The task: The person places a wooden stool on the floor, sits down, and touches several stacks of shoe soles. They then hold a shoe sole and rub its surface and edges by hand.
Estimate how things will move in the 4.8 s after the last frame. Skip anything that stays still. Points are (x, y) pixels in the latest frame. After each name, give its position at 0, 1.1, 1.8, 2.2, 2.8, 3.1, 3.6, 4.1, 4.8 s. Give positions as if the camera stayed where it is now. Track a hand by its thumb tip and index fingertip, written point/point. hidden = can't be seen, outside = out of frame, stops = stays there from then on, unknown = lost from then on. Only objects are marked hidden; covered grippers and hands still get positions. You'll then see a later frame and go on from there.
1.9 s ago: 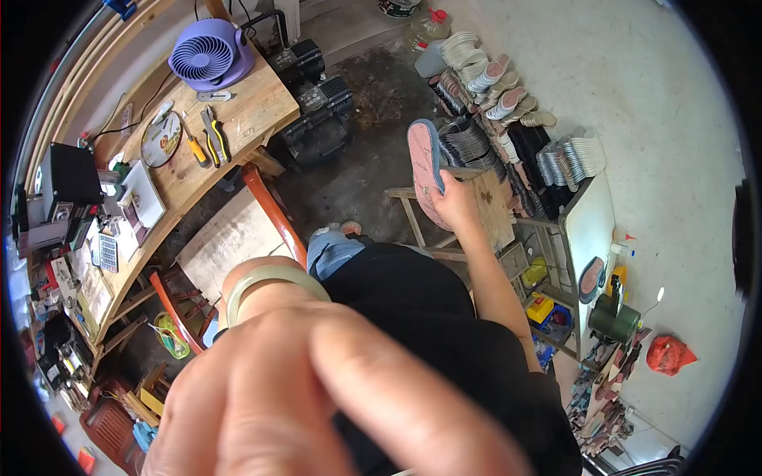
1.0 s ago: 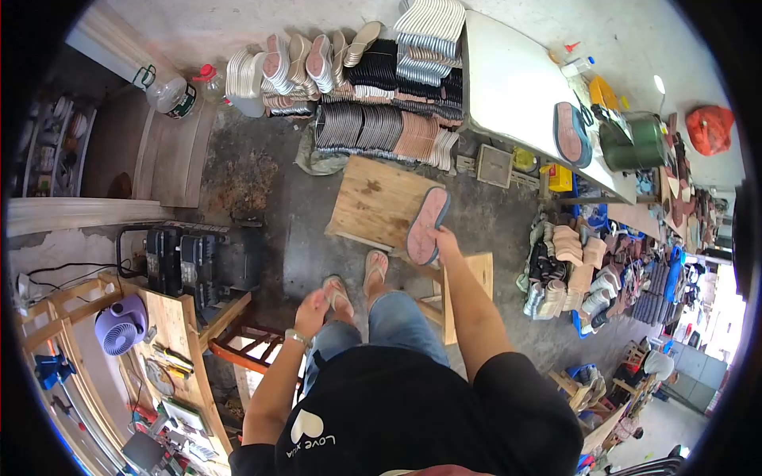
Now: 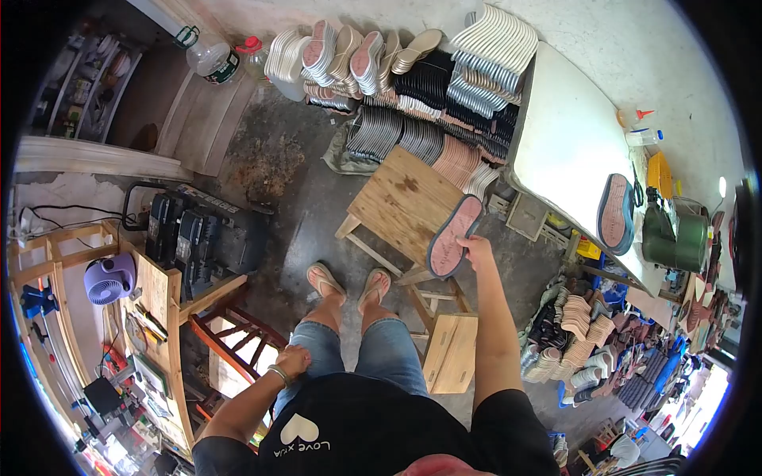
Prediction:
pink shoe sole with gray rim: (454, 236) (393, 213) (430, 218) (455, 271) (509, 287) (512, 284) (474, 243) (321, 323) (325, 338)
wooden stool with stained plywood seat: (402, 208) (347, 205) (364, 205) (387, 253) (465, 262) (474, 255) (477, 253) (476, 245) (476, 245)
left hand: (310, 362)/(307, 361) (296, 224)/(289, 219) (309, 237)/(301, 229) (342, 291)/(334, 279) (417, 282)/(419, 266) (381, 320)/(383, 306) (287, 336)/(285, 332) (242, 315)/(243, 310) (232, 344)/(237, 340)
right hand: (457, 238)/(462, 237) (396, 219)/(405, 224) (435, 229)/(446, 229) (458, 288)/(467, 285) (509, 293)/(511, 295) (511, 285)/(517, 287) (465, 266)/(475, 261) (328, 327)/(336, 321) (333, 328)/(336, 339)

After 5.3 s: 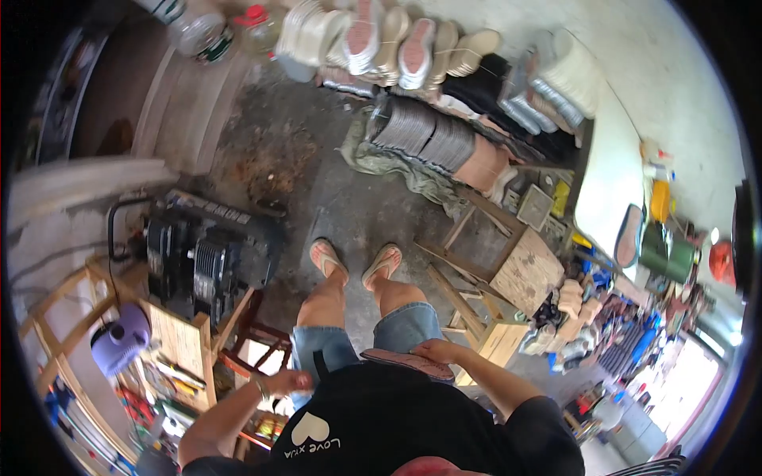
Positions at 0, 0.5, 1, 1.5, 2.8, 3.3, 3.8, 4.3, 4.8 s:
pink shoe sole with gray rim: (407, 363) (487, 249) (531, 248) (534, 245) stops
left hand: (309, 390)/(307, 385) (337, 298)/(341, 295) (339, 187)/(339, 180) (365, 181)/(360, 165) (341, 167)/(328, 150) (335, 163)/(326, 149) (332, 165)/(320, 146) (337, 153)/(335, 130) unknown
right hand: (413, 352)/(413, 356) (503, 257)/(502, 257) (538, 254)/(538, 250) (540, 254)/(540, 248) (538, 252)/(541, 248) (541, 252)/(542, 245) stops

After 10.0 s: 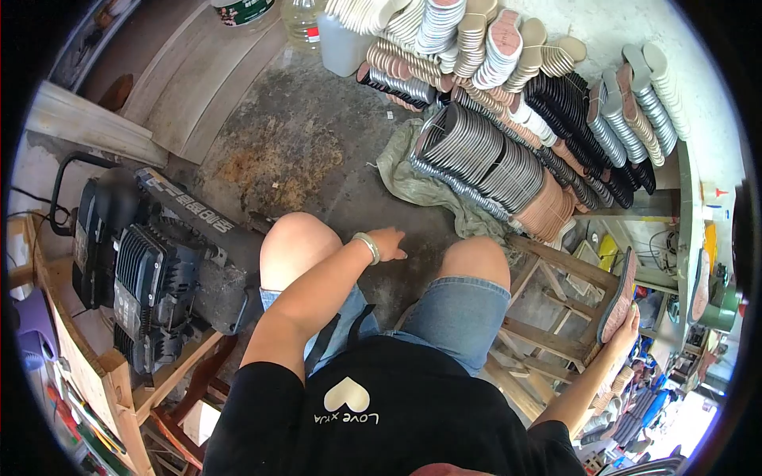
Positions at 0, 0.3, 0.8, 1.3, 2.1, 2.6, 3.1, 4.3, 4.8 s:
left hand: (404, 253)/(402, 229) (383, 122)/(375, 82) (390, 98)/(400, 64) unknown

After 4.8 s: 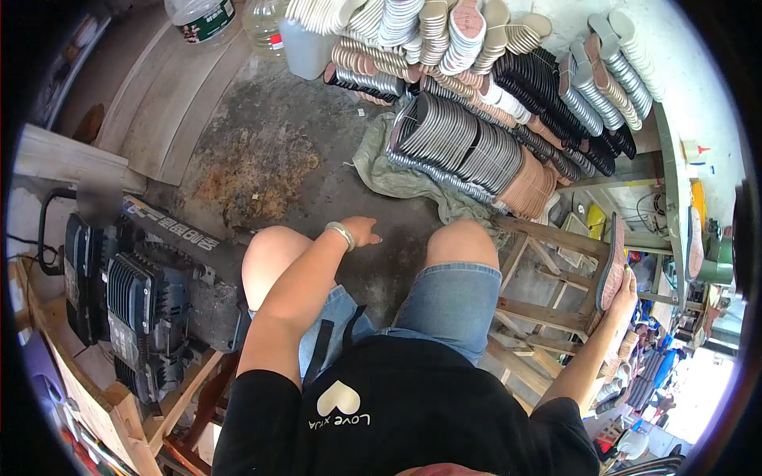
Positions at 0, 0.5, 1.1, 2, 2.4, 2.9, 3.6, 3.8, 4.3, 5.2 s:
left hand: (378, 239)/(373, 219) (364, 148)/(353, 110) (362, 85)/(369, 49) (364, 100)/(368, 64) (364, 111)/(367, 77) (364, 124)/(367, 89) (360, 143)/(362, 110) (362, 143)/(364, 111) (360, 160)/(364, 130) (444, 136)/(446, 104)

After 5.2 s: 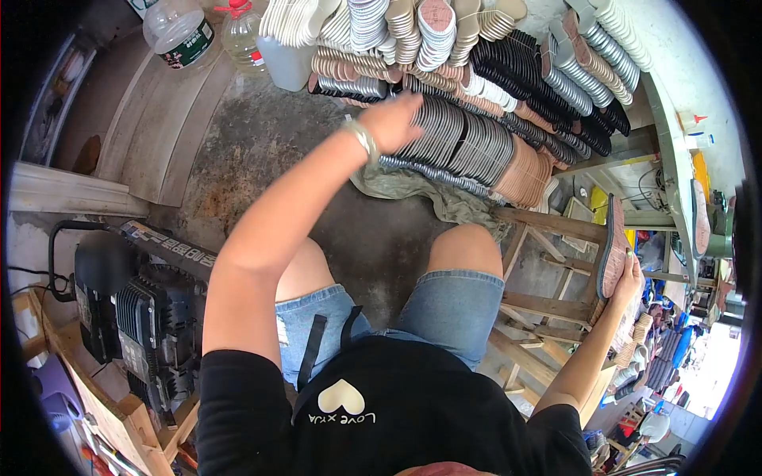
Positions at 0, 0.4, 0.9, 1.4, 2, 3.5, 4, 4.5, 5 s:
pink shoe sole with gray rim: (612, 250) (520, 170) (396, 83) (418, 120) (433, 131) (440, 129) (426, 131) (396, 135) (392, 145)
left hand: (418, 135)/(417, 102) (400, 257)/(398, 236) (391, 255)/(384, 235) (390, 256)/(382, 235) (389, 257)/(380, 236) stops
right hand: (630, 257)/(628, 250) (548, 190)/(554, 166) (404, 81)/(407, 69) (424, 126)/(428, 108) (444, 140)/(445, 122) (452, 136)/(452, 125) (441, 137)/(440, 126) (412, 138)/(411, 127) (405, 145)/(403, 131)

